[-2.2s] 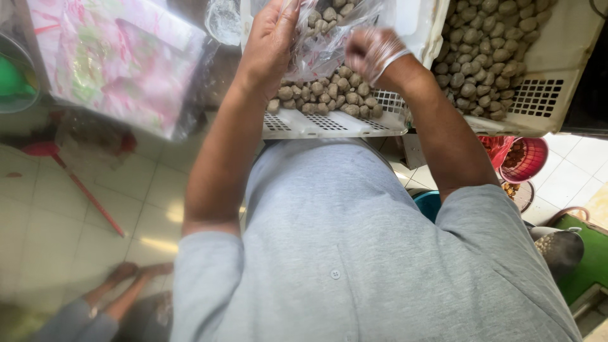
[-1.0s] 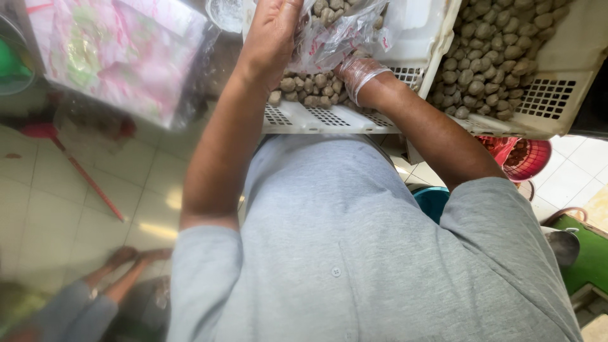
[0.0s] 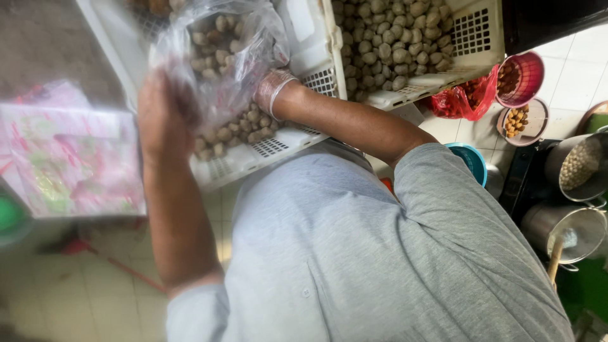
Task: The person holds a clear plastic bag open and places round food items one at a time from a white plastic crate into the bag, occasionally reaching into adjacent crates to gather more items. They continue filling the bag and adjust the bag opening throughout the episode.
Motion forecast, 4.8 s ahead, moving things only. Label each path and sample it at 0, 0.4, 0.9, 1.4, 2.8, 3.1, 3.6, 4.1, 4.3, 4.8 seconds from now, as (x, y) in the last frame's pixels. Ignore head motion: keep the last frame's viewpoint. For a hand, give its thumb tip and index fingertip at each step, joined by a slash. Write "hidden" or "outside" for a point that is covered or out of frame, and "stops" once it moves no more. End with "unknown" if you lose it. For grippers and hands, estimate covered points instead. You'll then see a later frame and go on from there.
clear plastic bag with red print: (223, 55) (243, 37) (237, 52) (232, 69) (241, 67) (228, 79) (229, 75) (235, 84) stops
left hand: (165, 76)/(187, 77) (258, 105)/(253, 88) (250, 117)/(261, 87) (262, 139)/(270, 105) (188, 70)/(192, 70) (188, 95)/(184, 65) (191, 78)/(195, 59) (188, 76)/(197, 66) (186, 76)/(193, 58) (187, 76)/(197, 61)
right hand: (257, 93)/(249, 87) (284, 96)/(269, 96) (301, 98)/(292, 96) (281, 99)/(272, 84) (261, 114)/(258, 106) (277, 124)/(273, 121) (245, 79)/(233, 61) (300, 100)/(298, 99) (302, 104)/(302, 103) (297, 99)/(294, 95)

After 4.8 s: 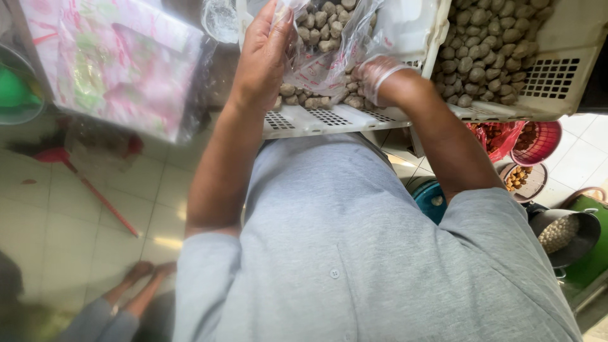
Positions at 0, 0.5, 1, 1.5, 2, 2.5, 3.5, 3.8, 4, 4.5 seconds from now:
clear plastic bag with red print: (331, 40) (328, 41) (333, 37) (320, 40) (330, 41) (315, 30) (304, 23) (321, 25) (332, 21) (342, 19)
left hand: (290, 16)/(304, 4) (289, 15)/(300, 15) (288, 12)/(302, 0) (290, 12)/(305, 1) (291, 11)/(304, 11) (255, 30)/(266, 21) (235, 9)/(258, 5) (268, 27)/(276, 6) (294, 40)/(288, 0) (308, 43)/outside
right hand: (362, 83)/(358, 78) (352, 91)/(354, 90) (339, 106)/(334, 98) (345, 50)/(337, 25) (354, 91)/(351, 89) (295, 81)/(293, 62) (304, 98)/(288, 76) (319, 108)/(303, 98) (332, 114)/(330, 111) (366, 56)/(360, 41)

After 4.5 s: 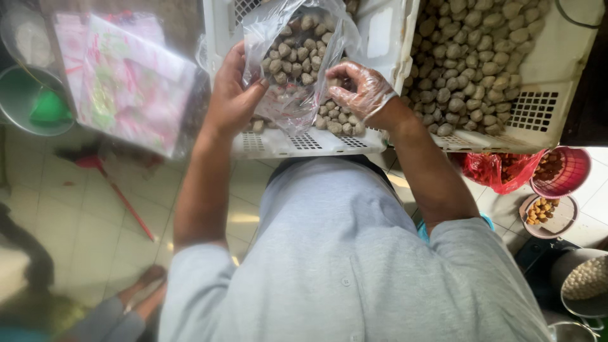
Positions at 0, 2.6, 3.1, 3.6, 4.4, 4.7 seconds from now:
clear plastic bag with red print: (298, 59) (329, 94) (302, 88) (248, 93) (282, 70) (292, 64)
blue plastic colander: (424, 231) (487, 294) (420, 242) (384, 139) (390, 181) (420, 213)
golden fried food piece: hidden (508, 282) (442, 201) hidden hidden hidden
left hand: (266, 81)/(260, 40) (316, 143)/(314, 126) (293, 130)/(288, 115) (299, 128)/(292, 111) (284, 125)/(286, 109) (270, 120)/(275, 106)
right hand: (328, 91)/(324, 77) (429, 312)/(444, 325) (448, 301)/(474, 282) (413, 173)/(413, 148) (442, 205)/(446, 172) (456, 266)/(464, 235)

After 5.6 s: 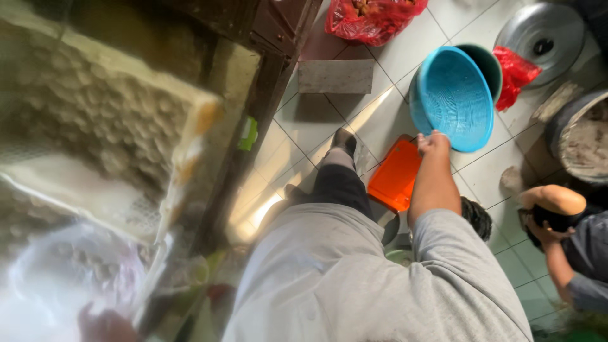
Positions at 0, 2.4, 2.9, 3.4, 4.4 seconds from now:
clear plastic bag with red print: (78, 271) (70, 266) (72, 273) (68, 263) (102, 251)
blue plastic colander: (454, 99) (175, 213) stops
left hand: (99, 291)/(61, 294) (120, 293)/(116, 295) (119, 297)/(111, 299) (120, 294)/(114, 295) (58, 305)/(53, 298)

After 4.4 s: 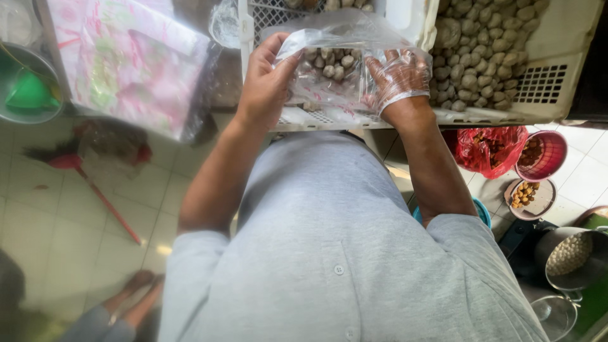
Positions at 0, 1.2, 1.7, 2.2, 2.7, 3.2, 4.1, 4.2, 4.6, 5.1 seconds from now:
clear plastic bag with red print: (342, 62) (375, 5) (361, 28) (379, 49) (381, 76) (430, 60) (361, 72) (361, 68) (396, 68) (455, 43)
left hand: (301, 49)/(305, 38) outside (371, 60)/(376, 52) (362, 107)/(336, 75) (346, 73)/(347, 73) (448, 15)/outside (302, 55)/(324, 33) (304, 53)/(328, 34) (351, 66)/(391, 45) (321, 91)/(342, 17)
right hand: (364, 101)/(369, 56) outside (395, 84)/(417, 16) (404, 55)/(410, 37) (403, 68)/(416, 51) (382, 66)/(398, 40) (383, 79)/(414, 55) (386, 76)/(410, 54) (386, 61)/(416, 37) (473, 40)/(472, 22)

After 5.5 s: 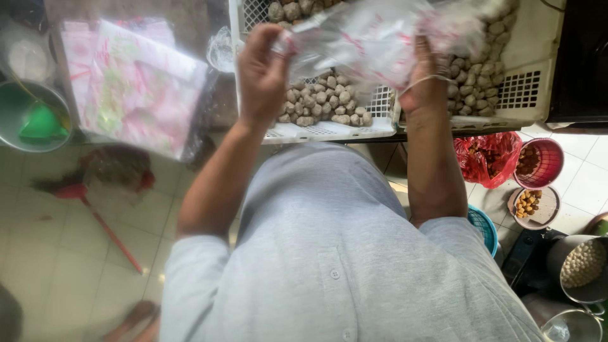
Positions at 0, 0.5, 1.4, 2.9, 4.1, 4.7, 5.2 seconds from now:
clear plastic bag with red print: (375, 40) (312, 46) (315, 26) (318, 58) (319, 50) (316, 49) (307, 13)
left hand: (294, 45)/(292, 32) (290, 62)/(286, 44) (278, 12)/outside (287, 37)/(287, 42) (286, 31)/(289, 39) (288, 31)/(292, 36) (298, 33)/(297, 37)
right hand: (415, 35)/(407, 27) (392, 4)/outside (320, 66)/(305, 37) (346, 98)/(346, 92) (343, 103)/(338, 98) (342, 95)/(332, 91) (338, 94)/(334, 90)

